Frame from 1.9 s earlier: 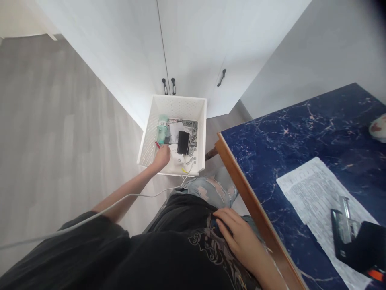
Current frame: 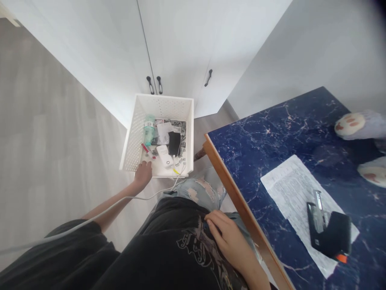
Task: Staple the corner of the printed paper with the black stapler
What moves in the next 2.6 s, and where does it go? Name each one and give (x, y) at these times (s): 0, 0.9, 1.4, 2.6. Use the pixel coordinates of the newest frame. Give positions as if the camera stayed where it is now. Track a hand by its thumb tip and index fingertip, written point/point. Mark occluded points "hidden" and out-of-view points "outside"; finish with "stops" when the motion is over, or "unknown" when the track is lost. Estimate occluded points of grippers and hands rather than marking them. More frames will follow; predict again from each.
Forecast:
left hand: (155, 170)/(151, 165) (155, 160)/(154, 159) (161, 167)/(159, 168) unknown

